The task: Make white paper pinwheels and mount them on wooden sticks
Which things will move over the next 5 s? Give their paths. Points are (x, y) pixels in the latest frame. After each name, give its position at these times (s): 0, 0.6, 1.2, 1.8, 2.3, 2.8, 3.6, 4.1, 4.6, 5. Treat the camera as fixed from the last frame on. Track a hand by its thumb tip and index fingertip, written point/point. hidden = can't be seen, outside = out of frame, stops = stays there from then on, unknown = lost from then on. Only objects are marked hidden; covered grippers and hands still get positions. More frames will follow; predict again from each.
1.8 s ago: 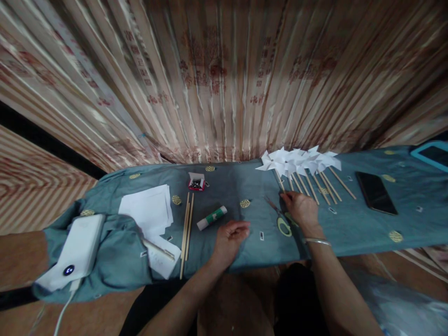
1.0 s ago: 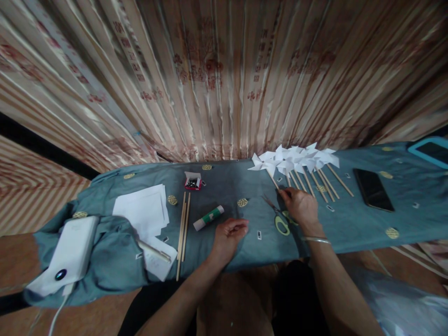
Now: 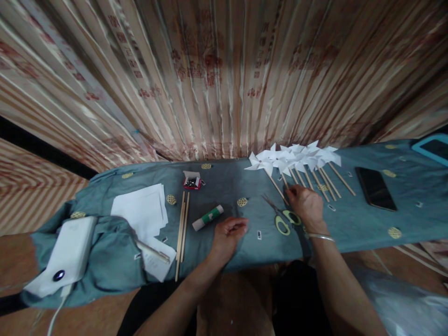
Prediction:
white paper square: (145, 207) (145, 207) (145, 207) (145, 207) (145, 207) (145, 207) (148, 207) (151, 221) stops
left hand: (247, 228)/(249, 222) (249, 232)/(250, 226) (249, 232)/(250, 226) (255, 243)/(256, 241) outside outside (151, 228)/(152, 218) (142, 223)/(146, 223) (143, 220)/(143, 220) (143, 220)/(143, 219)
right hand: (288, 190)/(290, 193) (281, 194)/(282, 195) (287, 190)/(286, 191) (281, 196)/(281, 194) (247, 224)/(249, 213) stops

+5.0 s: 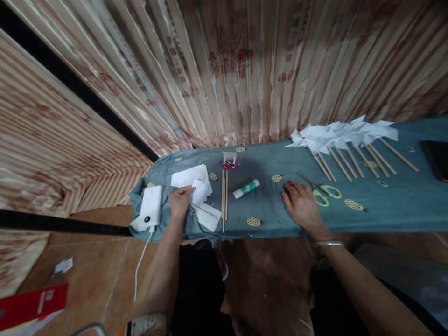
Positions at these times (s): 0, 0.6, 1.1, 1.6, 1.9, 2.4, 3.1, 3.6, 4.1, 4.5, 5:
white paper square: (199, 189) (214, 176) (281, 196) (281, 195) (282, 195) (283, 203) (278, 203) (273, 203) stops
left hand: (194, 188)/(193, 188) (218, 183)/(219, 182) (283, 208)/(285, 210) (286, 208)/(288, 209) (287, 211)/(290, 213) (288, 219)/(292, 223) (274, 211)/(273, 199) (267, 212)/(268, 201) (272, 213)/(276, 204) (274, 219)/(276, 207) (276, 224)/(275, 209)
right hand: (283, 193)/(282, 186) (288, 190)/(287, 183) (295, 212)/(291, 203) (292, 205)/(291, 205) (292, 205)/(292, 208) (296, 220)/(293, 210) (284, 201)/(282, 202) (277, 197)/(274, 198) (275, 196)/(273, 197) (274, 196)/(273, 197) (274, 197)/(273, 193)

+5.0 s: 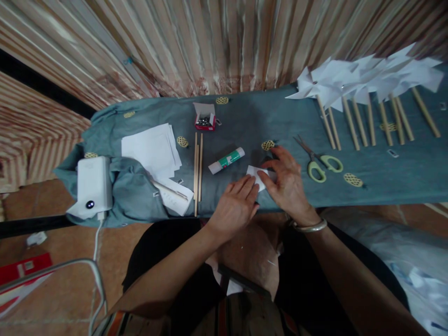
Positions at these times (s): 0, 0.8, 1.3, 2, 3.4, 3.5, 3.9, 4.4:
white paper square: (256, 178) (260, 179) (260, 179) (271, 171) (278, 187) (282, 184) (275, 188) (267, 188)
left hand: (258, 205)/(259, 187) (244, 216)/(251, 199) (239, 220)/(246, 204) (249, 205)/(250, 178) (266, 204)/(269, 201) (270, 206)/(273, 202) (268, 205)/(270, 201) (259, 206)/(261, 202)
right hand: (260, 173)/(258, 168) (283, 174)/(289, 160) (297, 177)/(286, 162) (296, 187)/(296, 187) (301, 190)/(296, 185) (305, 191)/(297, 185) (296, 207)/(284, 192) (287, 205)/(281, 202)

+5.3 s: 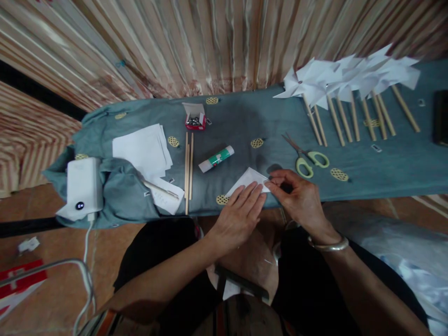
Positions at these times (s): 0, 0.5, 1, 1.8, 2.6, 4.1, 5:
white paper square: (251, 181) (251, 180) (251, 179) (253, 180) (253, 183) (246, 187) (224, 149)
green-handled scissors: (305, 157) (305, 157) (305, 157) (305, 157) (305, 157) (305, 157) (277, 181)
left hand: (257, 216)/(265, 197) (257, 217)/(260, 192) (257, 217)/(261, 191) (252, 216)/(258, 193) (223, 215)/(233, 200) (245, 204)/(240, 194) (214, 164)/(211, 159)
right hand: (268, 183)/(269, 176) (267, 179)/(269, 176) (267, 179)/(268, 175) (266, 187)/(269, 173) (292, 186)/(289, 173) (294, 183)/(288, 171) (279, 196)/(275, 183)

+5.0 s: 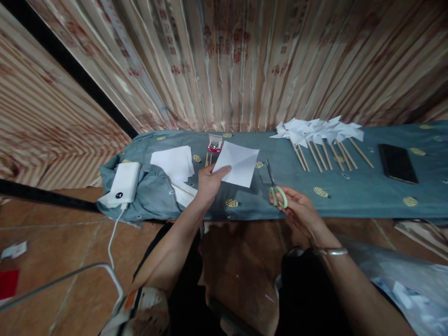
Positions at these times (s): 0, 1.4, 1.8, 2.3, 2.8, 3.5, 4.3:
white paper square: (237, 164) (246, 168) (245, 168) (245, 168) (248, 170) stops
green-handled scissors: (274, 188) (260, 205) stops
left hand: (232, 167)/(229, 167) (238, 171)/(236, 169) (238, 172)/(235, 170) (237, 171)/(236, 170) (240, 174)/(238, 172) (242, 175)/(240, 174) (243, 177)/(241, 175)
right hand: (275, 195)/(273, 190) (259, 214)/(248, 206) (258, 215)/(248, 207) stops

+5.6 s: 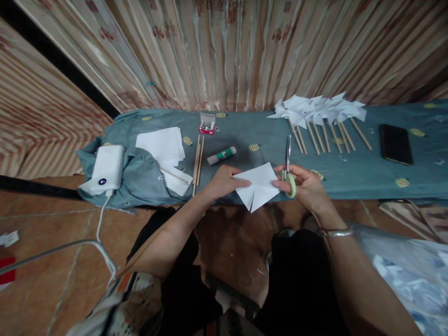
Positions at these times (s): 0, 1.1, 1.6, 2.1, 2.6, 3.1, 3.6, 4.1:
white paper square: (257, 186) (249, 163) (238, 150) (242, 151) stops
green-handled scissors: (288, 171) (274, 171) (255, 197) stops
left hand: (251, 185)/(246, 185) (250, 167)/(244, 165) (240, 155)/(234, 154) (242, 158)/(237, 157) stops
right hand: (272, 184)/(275, 172) (259, 179)/(263, 174) (250, 206)/(245, 202) stops

